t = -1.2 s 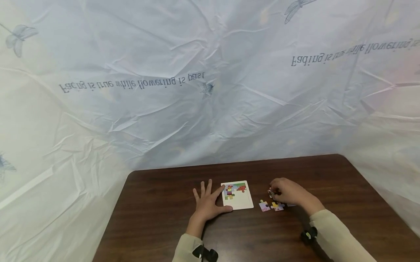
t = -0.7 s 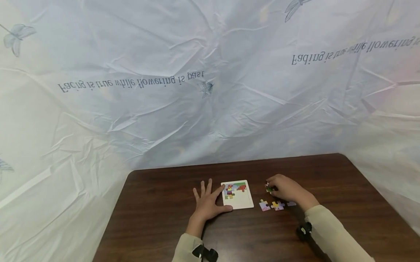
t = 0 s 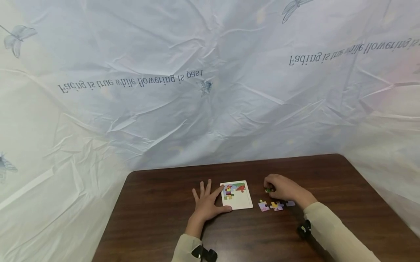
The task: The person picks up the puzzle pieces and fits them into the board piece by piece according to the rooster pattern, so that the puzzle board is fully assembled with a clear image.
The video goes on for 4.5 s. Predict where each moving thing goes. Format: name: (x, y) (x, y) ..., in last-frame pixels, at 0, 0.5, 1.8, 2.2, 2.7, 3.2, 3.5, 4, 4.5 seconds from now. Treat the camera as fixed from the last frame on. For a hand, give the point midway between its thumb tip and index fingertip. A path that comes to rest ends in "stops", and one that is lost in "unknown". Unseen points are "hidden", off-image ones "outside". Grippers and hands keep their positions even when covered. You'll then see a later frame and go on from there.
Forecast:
green rooster-body puzzle piece: (268, 189) (267, 190) (237, 194) stops
right hand: (269, 194) (266, 193) (237, 199) (236, 200) (234, 200) (237, 194) (261, 186) (283, 192) (280, 193)

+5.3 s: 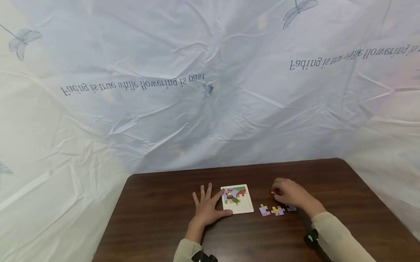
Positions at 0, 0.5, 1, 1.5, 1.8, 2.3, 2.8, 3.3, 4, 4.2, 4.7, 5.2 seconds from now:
orange-red rooster-tail puzzle piece: (274, 192) (257, 193) (256, 194) (256, 194) (257, 194) (257, 194) (242, 194) (239, 195) (240, 197) (240, 197) (241, 198) (240, 192)
right hand: (275, 197) (257, 197) (258, 199) (256, 198) (256, 198) (259, 198) (244, 198) (241, 199) (242, 200) (242, 201) (242, 201) (249, 200)

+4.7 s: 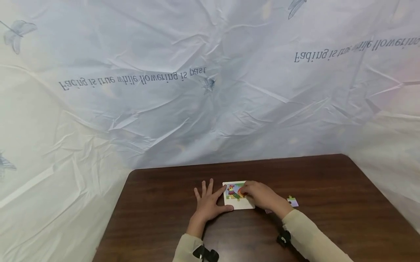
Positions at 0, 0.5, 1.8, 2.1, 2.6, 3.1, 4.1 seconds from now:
pink-lilac corner puzzle piece: (268, 211) (268, 211) (249, 196) (245, 193) (229, 196) (229, 200) (229, 200)
right hand: (244, 198) (252, 196) (250, 199) (244, 195) (229, 199) (229, 203) (232, 201)

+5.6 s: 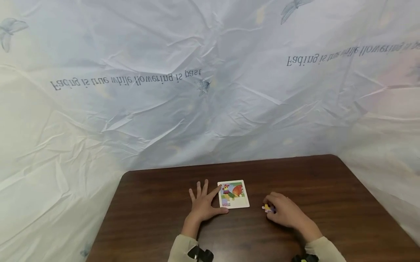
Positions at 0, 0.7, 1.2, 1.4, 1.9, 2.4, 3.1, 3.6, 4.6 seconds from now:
yellow and lilac puzzle piece: (268, 208) (246, 200) (237, 199) (235, 199) stops
green and lilac corner puzzle piece: (284, 200) (284, 200) (284, 200) (284, 200) (284, 200) (284, 200) (283, 200) (283, 200) (274, 200)
right hand: (267, 211) (244, 203) (236, 202) (234, 203) (231, 203) (231, 201) (243, 188) (280, 202) (273, 203)

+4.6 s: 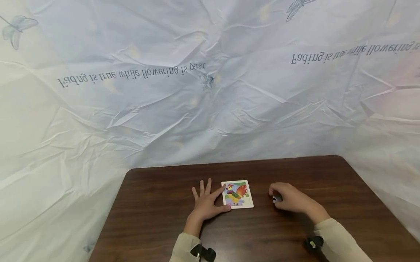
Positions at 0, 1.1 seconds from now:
green and lilac corner puzzle piece: (276, 199) (243, 197)
right hand: (275, 202) (241, 199)

